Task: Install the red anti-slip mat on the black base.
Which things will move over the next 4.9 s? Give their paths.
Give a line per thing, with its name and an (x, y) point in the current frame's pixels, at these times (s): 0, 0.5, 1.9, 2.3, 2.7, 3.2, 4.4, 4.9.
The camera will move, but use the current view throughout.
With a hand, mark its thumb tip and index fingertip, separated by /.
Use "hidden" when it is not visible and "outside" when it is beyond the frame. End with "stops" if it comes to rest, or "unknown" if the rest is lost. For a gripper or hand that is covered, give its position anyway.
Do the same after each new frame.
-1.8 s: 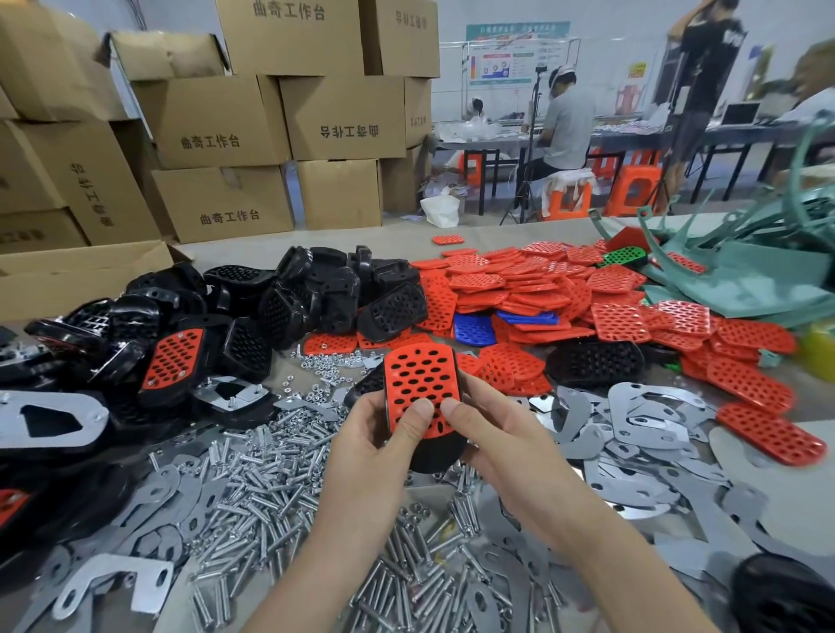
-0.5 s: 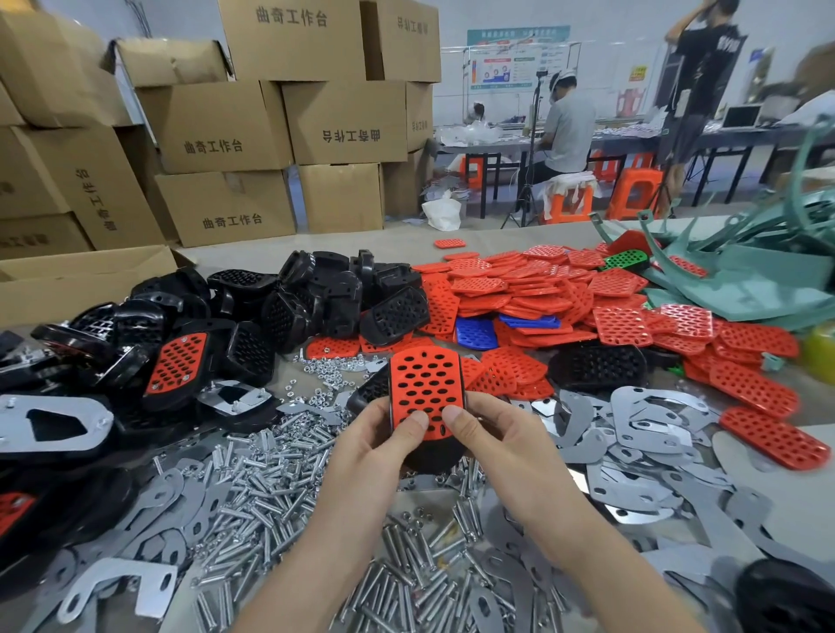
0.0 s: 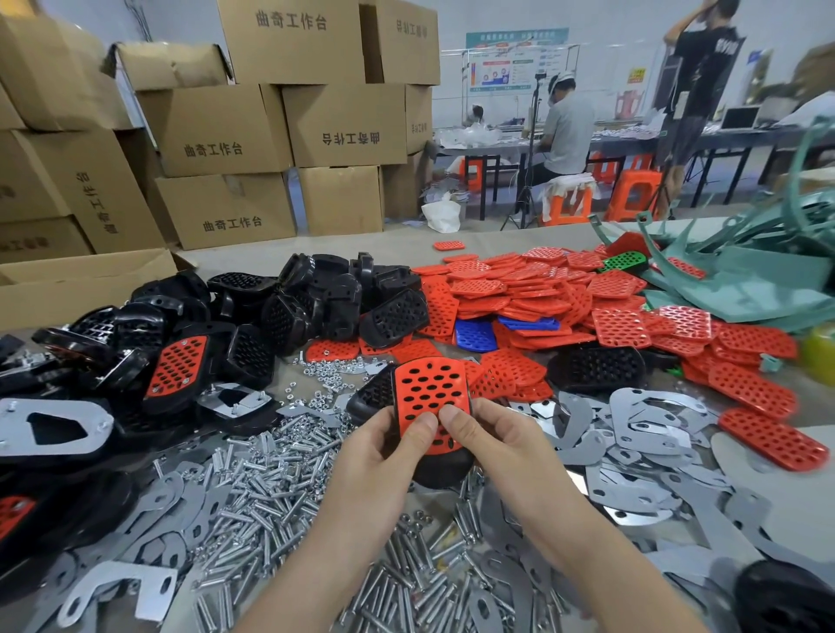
red perforated anti-slip mat: (432, 403) (432, 401) (422, 417) (430, 414) (443, 431) (447, 435) (417, 435) (422, 425)
black plastic base: (433, 423) (432, 421) (423, 436) (430, 431) (443, 447) (447, 452) (415, 452) (421, 441)
left hand: (431, 418)/(446, 406) (420, 406)/(436, 403) (415, 403)/(439, 399) (421, 402)/(438, 398) (433, 406)/(445, 409) (429, 401)/(446, 421) (406, 393)/(426, 418) (426, 399)/(434, 399)
right hand: (444, 402)/(424, 402) (439, 398)/(420, 394) (439, 408)/(437, 365) (449, 409)/(442, 376) (451, 398)/(435, 389) (451, 399)/(435, 384) (434, 398)/(414, 387) (447, 401)/(426, 379)

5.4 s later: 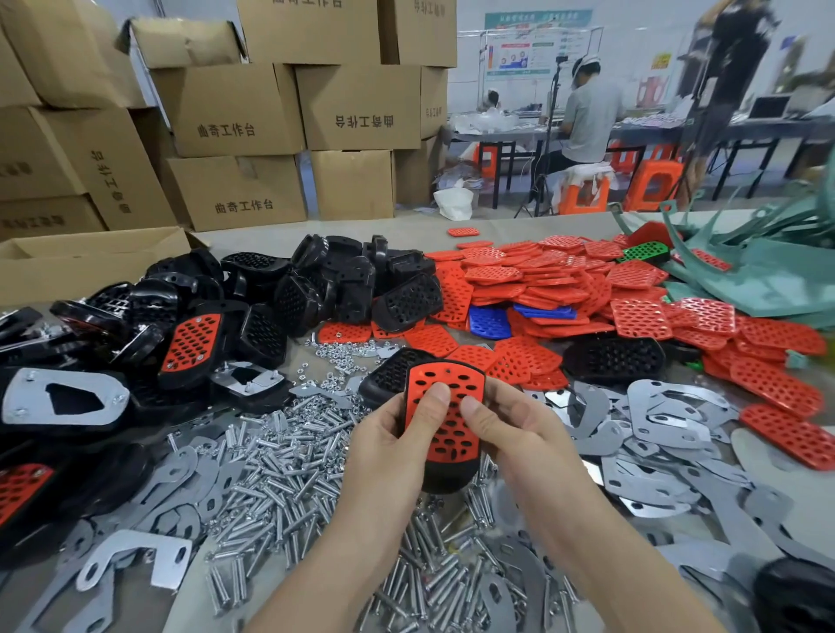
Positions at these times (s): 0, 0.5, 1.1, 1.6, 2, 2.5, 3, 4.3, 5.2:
red perforated anti-slip mat: (445, 412) (451, 424) (441, 437) (421, 413) (437, 396) (460, 370) (447, 366) (521, 352) (499, 364)
black plastic base: (445, 427) (451, 441) (441, 449) (421, 428) (438, 411) (460, 386) (448, 380) (514, 366) (495, 378)
left hand: (445, 388)/(457, 386) (432, 381)/(452, 387) (416, 394)/(442, 403) (394, 365)/(420, 369) (421, 379)/(446, 383) (462, 405)/(461, 383) (429, 405)/(450, 364) (475, 457)/(471, 417) (448, 403)/(454, 406)
right hand: (454, 402)/(441, 386) (468, 375)/(442, 384) (440, 390)/(431, 397) (431, 407)/(427, 366) (453, 397)/(454, 353) (478, 398)/(460, 381) (467, 403)/(453, 359) (500, 383)/(499, 347) (485, 398)/(479, 358)

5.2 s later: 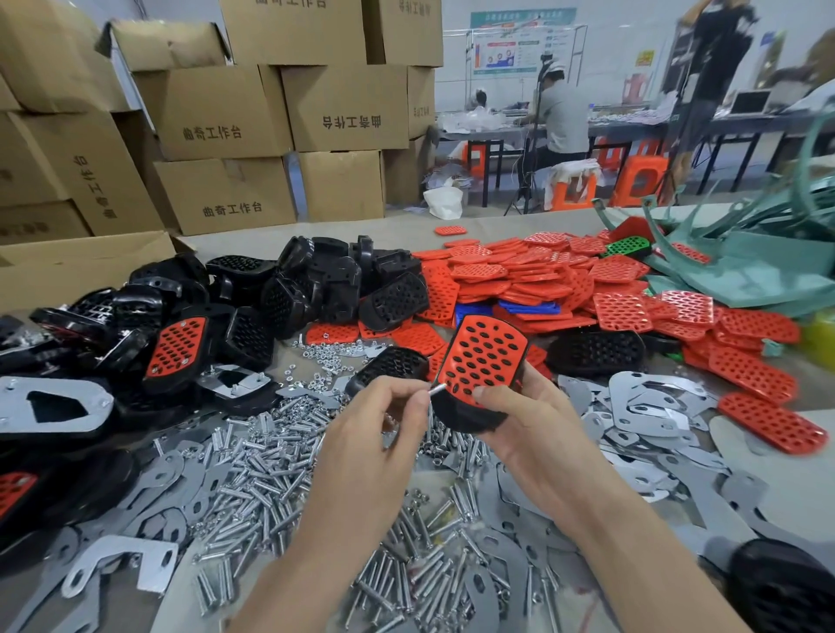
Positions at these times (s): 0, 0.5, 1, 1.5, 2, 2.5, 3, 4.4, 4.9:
red perforated anti-slip mat: (481, 360) (466, 367) (463, 367) (464, 364) (464, 364) (468, 368) (464, 366) (501, 355) (522, 351)
black plastic base: (478, 373) (466, 379) (463, 379) (464, 376) (464, 376) (468, 378) (464, 379) (496, 372) (517, 366)
left hand: (429, 399)/(436, 403) (420, 396)/(426, 404) (419, 399)/(419, 406) (423, 398)/(429, 406) (424, 399)/(434, 396) (425, 401)/(435, 396) (417, 406)/(431, 403) (424, 405)/(428, 409) (451, 451)/(453, 431)
right hand: (468, 394)/(462, 354) (458, 402)/(454, 358) (455, 402)/(449, 354) (454, 398)/(447, 351) (457, 399)/(447, 354) (457, 399)/(452, 359) (453, 401)/(448, 358) (462, 380)/(471, 353) (496, 364)/(497, 348)

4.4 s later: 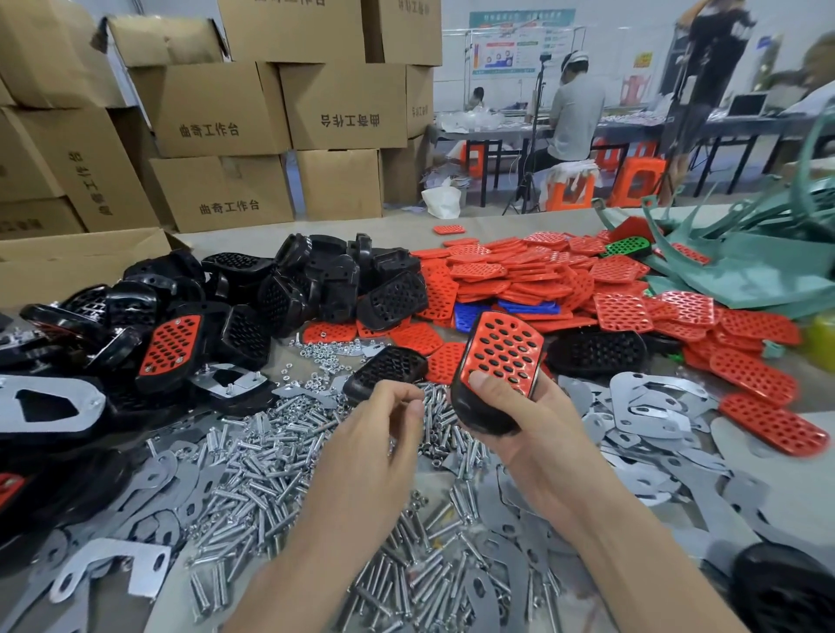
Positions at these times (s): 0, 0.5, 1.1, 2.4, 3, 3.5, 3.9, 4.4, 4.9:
red perforated anti-slip mat: (502, 355) (523, 350) (497, 347) (443, 367) (436, 381) (433, 384) (429, 385) (431, 381) (449, 371)
black plastic base: (497, 372) (518, 366) (493, 360) (447, 379) (440, 393) (437, 395) (433, 397) (435, 393) (448, 384)
silver screw: hidden hidden (467, 363) hidden hidden hidden hidden hidden (423, 400)
left hand: (424, 405)/(428, 410) (450, 453)/(452, 431) (430, 420)/(429, 424) (448, 420)/(452, 416) (440, 427)/(451, 429) (434, 428)/(450, 433) (432, 434)/(444, 442) (437, 417)/(429, 416) (355, 371)/(364, 391)
right hand: (462, 380)/(471, 353) (497, 364)/(498, 348) (487, 391)/(478, 349) (450, 434)/(425, 371) (445, 451)/(420, 387) (434, 443)/(418, 391) (431, 452)/(413, 396) (438, 455)/(409, 393) (448, 397)/(437, 369)

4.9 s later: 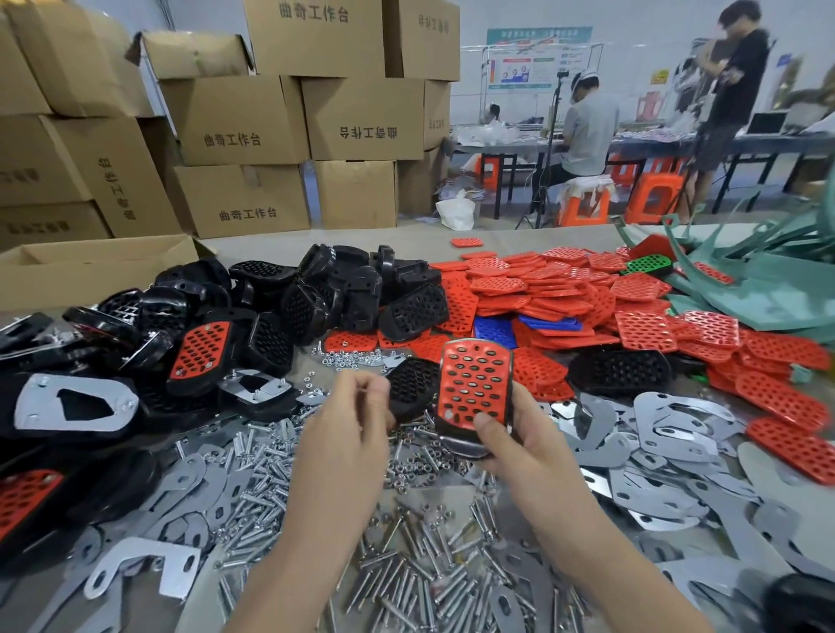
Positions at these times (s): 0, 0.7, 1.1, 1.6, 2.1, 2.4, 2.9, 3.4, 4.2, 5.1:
red perforated anti-slip mat: (475, 385) (501, 386) (466, 414) (460, 424) (466, 421) (455, 430) (457, 436) (475, 455) hidden hidden
black plastic base: (474, 398) (500, 402) (471, 426) (469, 425) (473, 423) (463, 430) (467, 440) (481, 462) (460, 438) (531, 408)
silver screw: (449, 414) (480, 421) (454, 455) hidden hidden hidden (465, 479) (490, 505) (469, 463) (555, 430)
silver screw: hidden hidden (438, 392) (427, 400) (429, 398) hidden hidden hidden (439, 390) (547, 364)
left hand: (385, 383)/(391, 402) (363, 384)/(370, 400) (432, 404)/(436, 401) (430, 413)/(428, 419) (428, 411)/(434, 408) (430, 403)/(414, 402) (437, 409)/(439, 388) (445, 411)/(447, 413) (403, 394)/(422, 384) (441, 446)/(446, 428)
right hand: (473, 412)/(464, 383) (505, 385)/(491, 372) (459, 409)/(455, 409) (449, 430)/(473, 444) (454, 430)/(474, 443) (443, 437)/(464, 449) (474, 408)/(476, 446) (472, 399)/(491, 455) (477, 406)/(439, 394) (518, 396)/(502, 383)

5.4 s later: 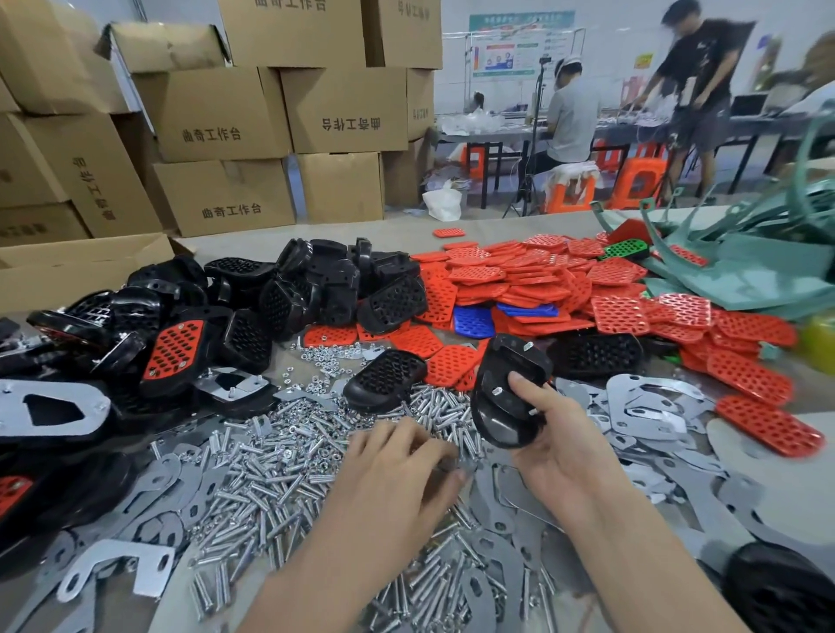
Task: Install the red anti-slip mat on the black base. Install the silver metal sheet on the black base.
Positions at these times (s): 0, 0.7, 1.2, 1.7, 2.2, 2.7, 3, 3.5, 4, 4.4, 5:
black plastic base: (510, 390) (522, 381) (532, 379) (523, 383) (515, 388) (471, 410) (474, 410) (473, 411) (480, 406) (479, 408) (560, 364)
silver screw: (532, 412) (544, 405) (551, 404) (544, 408) (534, 411) (495, 429) (497, 429) (497, 431) (504, 426) (501, 428) (581, 390)
silver screw: (497, 390) (505, 386) (515, 381) (502, 388) (494, 394) (451, 423) (454, 424) (452, 425) (459, 419) (458, 421) (540, 366)
silver screw: (527, 346) (542, 338) (553, 336) (546, 336) (531, 339) (476, 356) (478, 356) (477, 358) (487, 353) (486, 354) (589, 324)
silver metal sheet: (455, 462) (453, 474) (467, 450) (468, 436) (377, 421) (363, 420) (371, 419) (352, 418) (386, 417) (396, 423) (508, 440)
left hand: (468, 470)/(462, 447) (475, 475)/(459, 470) (462, 443)/(455, 447) (455, 410)/(468, 427) (355, 374)/(383, 391) (332, 366)/(377, 396) (363, 384)/(374, 373) (339, 362)/(387, 366) (384, 402)/(398, 384) (392, 399)/(398, 393) (499, 478)/(498, 429)
right hand: (500, 378)/(486, 361) (516, 367)/(502, 349) (526, 366)/(510, 346) (516, 370)/(505, 351) (509, 374)/(495, 351) (469, 397)/(451, 375) (471, 398)/(453, 374) (472, 398)/(452, 374) (477, 393)/(459, 370) (477, 394)/(461, 370) (553, 356)/(542, 329)

